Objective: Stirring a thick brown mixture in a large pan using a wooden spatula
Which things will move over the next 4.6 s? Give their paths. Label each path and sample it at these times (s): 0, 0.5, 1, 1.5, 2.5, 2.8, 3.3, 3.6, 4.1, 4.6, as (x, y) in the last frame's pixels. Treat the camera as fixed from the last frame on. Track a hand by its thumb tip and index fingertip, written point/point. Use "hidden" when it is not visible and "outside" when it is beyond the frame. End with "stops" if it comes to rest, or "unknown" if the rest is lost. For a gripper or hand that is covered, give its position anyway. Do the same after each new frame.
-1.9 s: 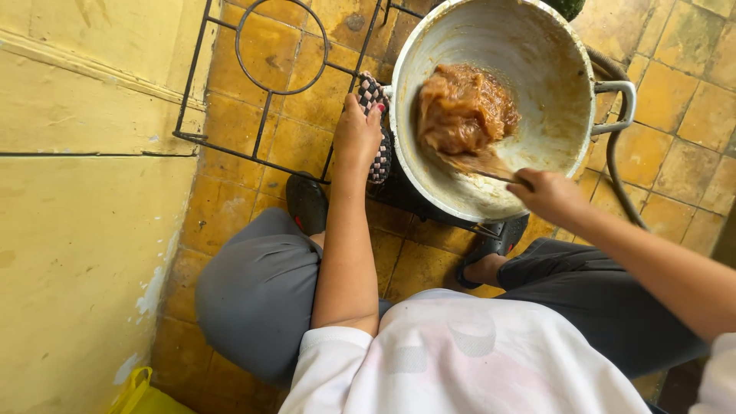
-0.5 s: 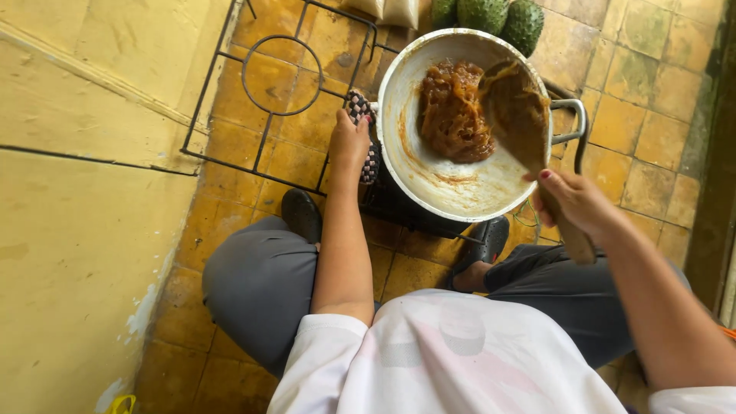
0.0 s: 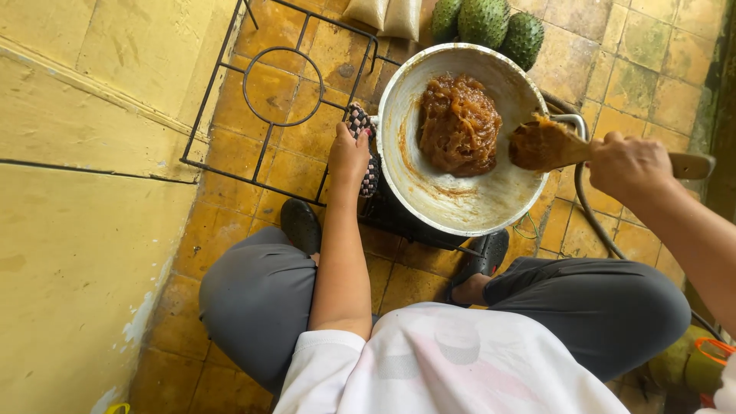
wooden spatula: (587, 152) (461, 176) (499, 148) (537, 159) (500, 169) (559, 195) (486, 196) (446, 157) (511, 195) (511, 177)
lump of thick brown paste: (459, 125) (443, 112) (460, 113) (460, 127) (464, 127) (465, 126) (464, 124) (463, 119) (460, 127) (458, 127)
right hand: (598, 159)/(601, 157) (467, 196)/(474, 194) (505, 150)/(483, 153) (549, 165)/(517, 177) (529, 201)/(536, 220) (576, 196)/(580, 202) (502, 207)/(503, 200) (443, 166)/(445, 176) (523, 196)/(493, 205) (522, 207)/(526, 211)

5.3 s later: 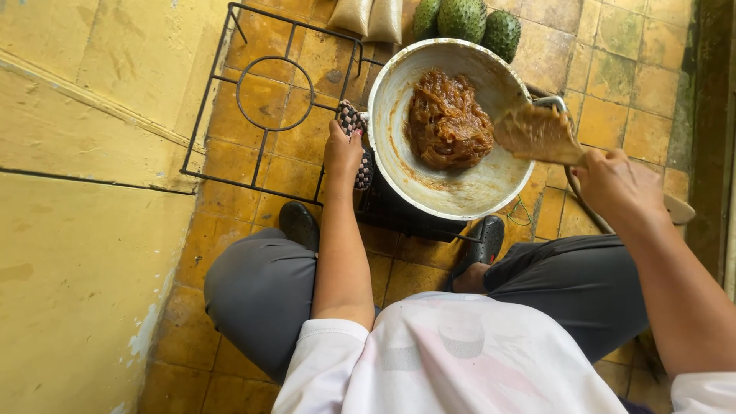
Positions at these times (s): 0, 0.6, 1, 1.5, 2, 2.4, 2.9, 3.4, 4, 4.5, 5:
wooden spatula: (577, 156) (536, 167) (539, 140) (535, 145) (572, 168) (525, 182) (436, 171) (449, 153) (550, 181) (546, 127) (476, 73)
lump of thick brown paste: (449, 121) (447, 119) (446, 119) (446, 120) (448, 119) (448, 119) (448, 119) (451, 119) (448, 123) (445, 115) (435, 128)
right hand: (574, 165)/(581, 172) (543, 175)/(552, 184) (551, 151)/(555, 162) (547, 158)/(554, 173) (579, 168)/(589, 188) (536, 189)/(531, 185) (442, 181)/(446, 183) (455, 151)/(441, 166) (553, 186)/(563, 196) (555, 138)/(552, 110) (494, 79)/(473, 75)

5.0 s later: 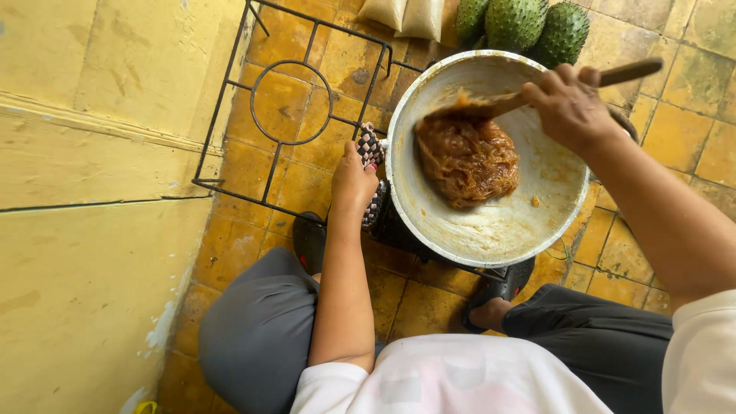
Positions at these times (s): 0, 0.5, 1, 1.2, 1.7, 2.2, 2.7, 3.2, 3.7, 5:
wooden spatula: (523, 98) (577, 203) (541, 204) (571, 217) (645, 229) (564, 196) (609, 196) (536, 230) (472, 180) (562, 174)
checkered pot holder: (373, 170) (372, 165) (372, 162) (358, 167) (359, 153) (370, 157) stops
lump of thick brown paste: (467, 159) (471, 197) (475, 182) (479, 200) (479, 201) (465, 169) (468, 180) (465, 168) (477, 128) (477, 155)
left hand: (369, 166)/(355, 147) (369, 158)/(352, 148) (360, 160)/(347, 150) (346, 163)/(332, 152) (350, 151)/(338, 137) (366, 157)/(354, 144) (363, 159)/(351, 144) (373, 166)/(360, 151) stops
right hand: (545, 107)/(519, 99) (593, 208)/(582, 207) (557, 231)/(546, 210) (604, 246)/(572, 208) (628, 244)/(638, 248) (562, 211)/(567, 211) (625, 210)/(629, 216) (538, 240)/(550, 244) (472, 170)/(460, 186) (566, 206)/(567, 204)

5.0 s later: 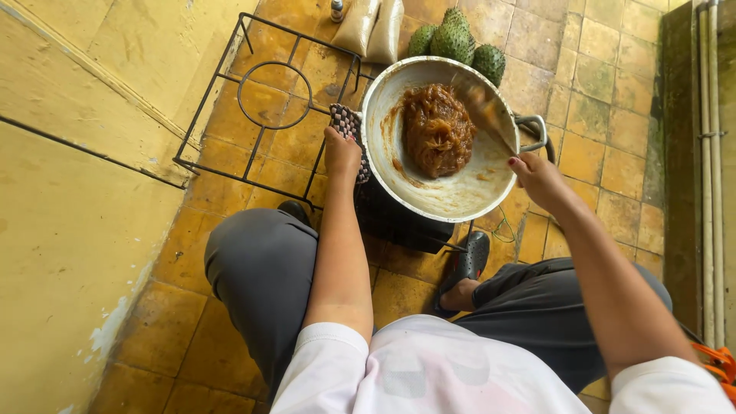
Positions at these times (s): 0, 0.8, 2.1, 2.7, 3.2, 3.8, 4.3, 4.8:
wooden spatula: (503, 138) (477, 182) (504, 114) (509, 138) (531, 161) (555, 135) (558, 146) (548, 161)
lump of thick brown paste: (437, 129) (437, 125) (440, 114) (439, 120) stops
right hand: (509, 161)/(510, 165) (482, 192)/(488, 196) (514, 122)/(487, 131) (521, 152)/(527, 161) (527, 164)/(537, 175) (544, 137)/(554, 144) (543, 152)/(555, 162) (546, 166)/(555, 173)

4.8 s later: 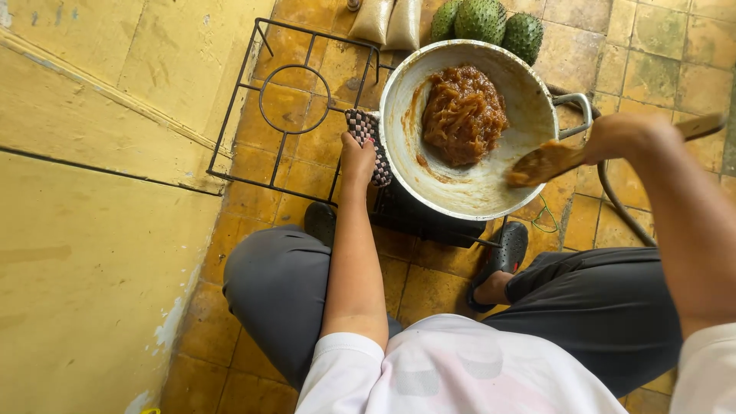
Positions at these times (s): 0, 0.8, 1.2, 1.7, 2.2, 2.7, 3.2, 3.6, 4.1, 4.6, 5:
wooden spatula: (592, 151) (491, 187) (431, 140) (494, 167) (516, 132) (510, 130) (511, 130) (536, 140) (512, 137) (545, 128) (560, 123)
checkered pot holder: (369, 143) (371, 143) (371, 143) (368, 141) (370, 138) (356, 140) (352, 140) (352, 121) (354, 122) (357, 141) (356, 138)
left hand: (365, 140)/(351, 134) (369, 140)/(359, 137) (371, 141)/(360, 137) (368, 143)/(359, 138) (367, 138)/(355, 132) (356, 141)/(340, 132) (347, 142)/(333, 133) (346, 128)/(335, 118) (349, 128)/(338, 124) (357, 137)/(342, 135) (355, 137)/(346, 138)
right hand: (590, 157)/(601, 164) (495, 191)/(496, 187) (428, 143)/(429, 151) (501, 164)/(485, 176) (532, 155)/(534, 166) (513, 143)/(516, 140) (521, 152)/(519, 136) (541, 159)/(540, 147) (517, 158)/(516, 143) (548, 138)/(547, 131) (569, 134)/(565, 132)

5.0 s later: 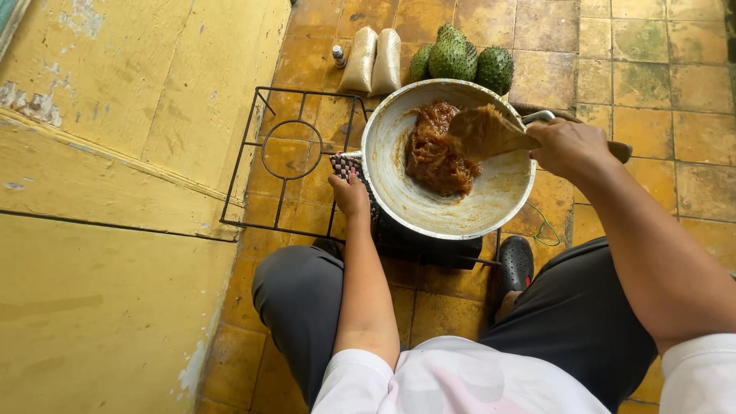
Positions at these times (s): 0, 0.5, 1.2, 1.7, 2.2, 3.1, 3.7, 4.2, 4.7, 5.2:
wooden spatula: (527, 139) (531, 149) (536, 145) (542, 152) (537, 154) (545, 150) (562, 152) (527, 120) (464, 113) (529, 158)
checkered pot holder: (351, 177) (350, 177) (351, 177) (352, 178) (353, 179) (350, 177) (358, 185) (358, 189) (358, 188) (365, 181)
lump of thick brown paste: (440, 149) (440, 147) (440, 147) (440, 147) (440, 147) (440, 147) (440, 147) (440, 144) (436, 160) (429, 174)
right hand: (536, 148)/(535, 146) (557, 151)/(536, 160) (563, 152)/(546, 162) (557, 161)/(552, 166) (543, 163)/(546, 170) (552, 157)/(549, 162) (579, 155)/(572, 155) (537, 128)/(526, 108) (477, 115)/(465, 110) (548, 166)/(528, 157)

